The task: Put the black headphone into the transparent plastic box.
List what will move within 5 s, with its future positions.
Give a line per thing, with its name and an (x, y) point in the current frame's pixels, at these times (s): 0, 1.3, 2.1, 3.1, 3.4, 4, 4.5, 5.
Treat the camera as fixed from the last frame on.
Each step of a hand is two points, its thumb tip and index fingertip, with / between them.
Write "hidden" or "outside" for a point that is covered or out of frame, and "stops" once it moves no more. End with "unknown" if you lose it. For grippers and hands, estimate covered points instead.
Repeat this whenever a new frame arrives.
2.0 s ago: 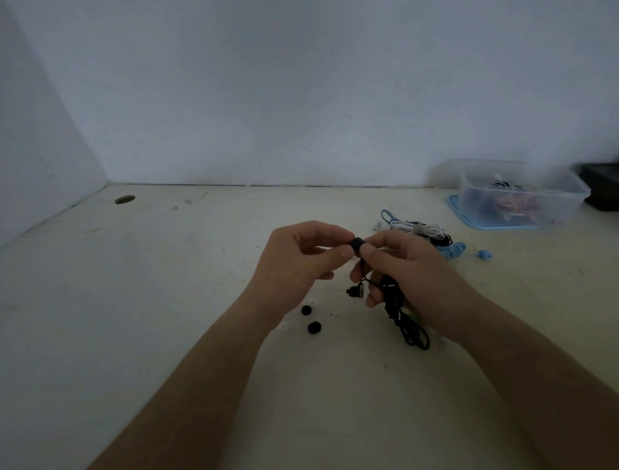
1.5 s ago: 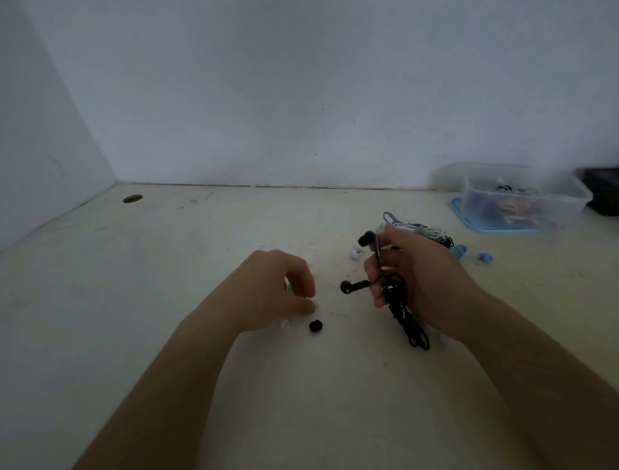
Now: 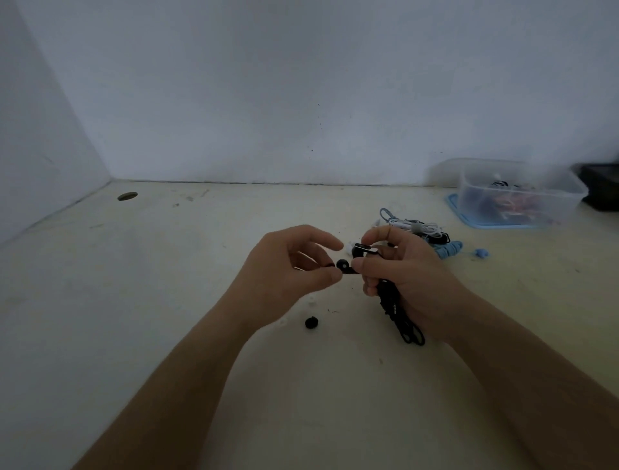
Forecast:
black ear tip: (330, 266) (337, 244) (342, 246) stops
left hand: (339, 273)/(340, 250) (338, 251)/(338, 237) (337, 254)/(342, 238) (337, 258)/(342, 243) (342, 258)/(345, 245) (339, 256)/(344, 245) (341, 255)/(346, 244) (341, 252)/(344, 242)
right hand: (352, 264)/(359, 246) (357, 256)/(352, 241) (360, 254)/(348, 235) (360, 254)/(348, 244) (359, 255)/(347, 244) (360, 253)/(351, 241) stops

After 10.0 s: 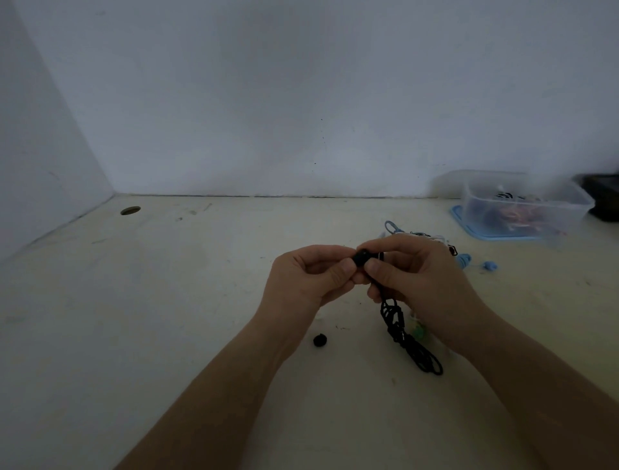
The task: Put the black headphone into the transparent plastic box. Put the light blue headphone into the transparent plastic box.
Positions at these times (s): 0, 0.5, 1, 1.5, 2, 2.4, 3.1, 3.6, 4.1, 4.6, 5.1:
black earphones: (394, 316) (395, 315) (393, 282) (429, 215) (537, 168) (536, 154) (533, 192) (525, 195) stops
light blue earphones: (463, 260) (463, 260) (463, 260) (463, 260) (463, 260) (463, 260) (463, 260) (463, 260) (453, 265) (465, 193) (418, 213)
left hand: (351, 264)/(354, 253) (348, 256)/(354, 250) (412, 292)/(399, 261) (420, 222)/(418, 210) (524, 169)/(515, 159) (520, 153)/(510, 151) (525, 187)/(514, 189) (490, 189)/(485, 202) (416, 233)/(424, 234) (410, 238)/(418, 229) (373, 232)/(389, 232)
right hand: (368, 265)/(360, 253) (372, 262)/(361, 241) (402, 223)/(391, 213) (473, 191)/(464, 186) (557, 162)/(556, 155) (558, 141)/(556, 135) (540, 172)/(547, 167) (527, 186)/(518, 196) (462, 267)/(441, 257) (470, 185)/(461, 182) (424, 213)/(423, 206)

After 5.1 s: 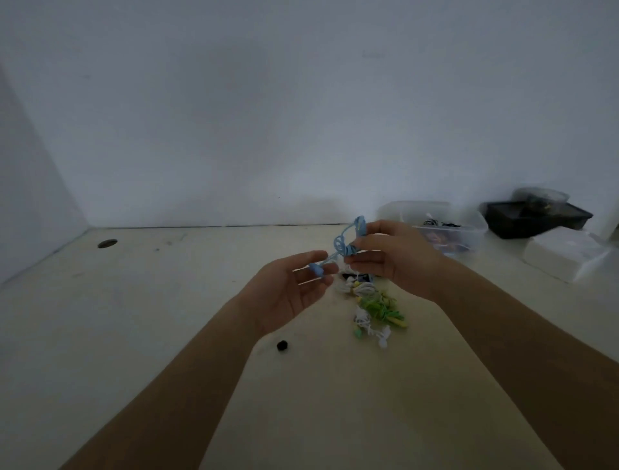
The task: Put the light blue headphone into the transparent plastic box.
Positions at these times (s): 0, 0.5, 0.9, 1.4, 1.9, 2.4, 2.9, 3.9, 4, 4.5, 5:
light blue earphones: (346, 244) (337, 307) (339, 304) (340, 296) (343, 304) (336, 315) (335, 313) (338, 310) (338, 311) (339, 313) (338, 289)
translucent white ear tip: hidden hidden hidden hidden hidden hidden (294, 284) (297, 284) (297, 286) (299, 289) (327, 256)
left hand: (316, 259)/(330, 258) (305, 278)/(307, 275) (305, 268)/(304, 276) (269, 286)/(277, 289) (279, 300)/(278, 295) (267, 285)/(269, 278) (290, 283)/(293, 277) (291, 289)/(298, 278) (292, 289)/(299, 280) (295, 291)/(302, 282) (338, 307)/(325, 309)
right hand: (352, 244)/(353, 238) (309, 286)/(319, 287) (315, 276)/(309, 273) (314, 273)/(305, 274) (315, 278)/(311, 275) (304, 289)/(300, 284) (305, 285)/(303, 279) (309, 282)/(304, 279) (309, 284)/(304, 282) (309, 287)/(303, 285) (335, 253)/(333, 252)

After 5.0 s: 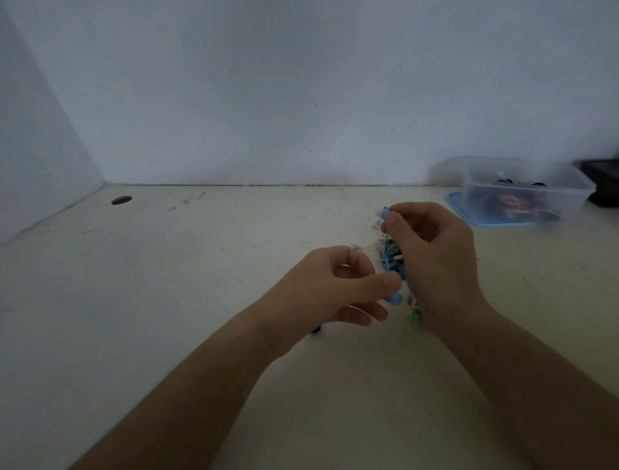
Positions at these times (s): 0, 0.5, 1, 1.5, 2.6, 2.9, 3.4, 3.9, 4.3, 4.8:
light blue earphones: (392, 258) (386, 268) (373, 289) (382, 286) (380, 285) (379, 286) (380, 287) (381, 290) (382, 289) (383, 279)
translucent white ear tip: (379, 213) (397, 223) hidden hidden hidden hidden hidden hidden hidden hidden
translucent white ear tip: hidden hidden hidden hidden (334, 245) (335, 248) (335, 250) (336, 254) (338, 252) (356, 237)
left hand: (401, 280)/(377, 283) (349, 253)/(349, 246) (333, 235)/(347, 238) (321, 294)/(329, 289) (323, 253)/(334, 238) (328, 253)/(335, 238) (326, 254)/(332, 240) (330, 258)/(335, 244) (329, 255)/(337, 242) (382, 278)/(361, 260)
right hand: (391, 210)/(389, 208) (380, 234)/(382, 222) (338, 248)/(344, 244) (354, 243)/(348, 244) (351, 242)/(348, 243) (351, 243)/(347, 243) (350, 248)/(345, 247) (349, 252)/(343, 250) (353, 248)/(343, 250) (365, 238)/(358, 237)

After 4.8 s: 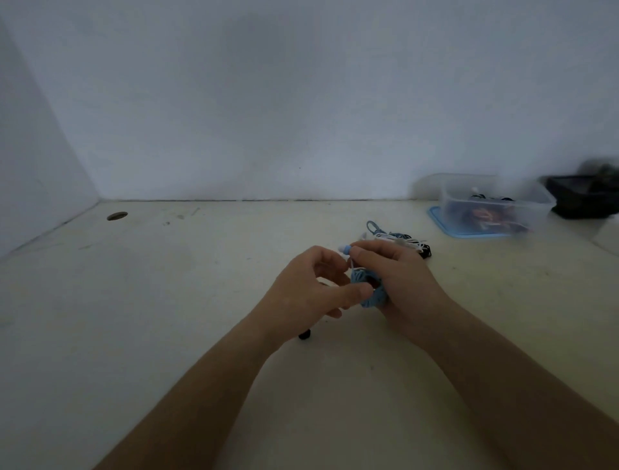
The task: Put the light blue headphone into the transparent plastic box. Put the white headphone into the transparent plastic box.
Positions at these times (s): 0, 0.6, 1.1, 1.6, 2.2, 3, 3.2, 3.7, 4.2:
light blue earphones: (368, 287) (465, 211) (491, 185) (472, 188) stops
white earphones: (400, 240) (400, 240) (400, 240) (400, 240) (395, 243) (412, 181) (424, 180) (378, 261) (357, 277)
left hand: (365, 286)/(347, 270) (462, 195)/(456, 186) (478, 176)/(486, 170) (457, 177)/(462, 182) (366, 245)/(384, 230) (403, 214)/(407, 204) (390, 210)/(400, 215) (336, 236)/(348, 231) (344, 242)/(348, 238)
right hand: (351, 249)/(344, 249) (470, 181)/(459, 180) (506, 159)/(499, 160) (496, 168)/(479, 169) (410, 247)/(402, 238) (417, 178)/(410, 173) (429, 181)/(420, 174) (391, 251)/(372, 251) (349, 233)/(350, 240)

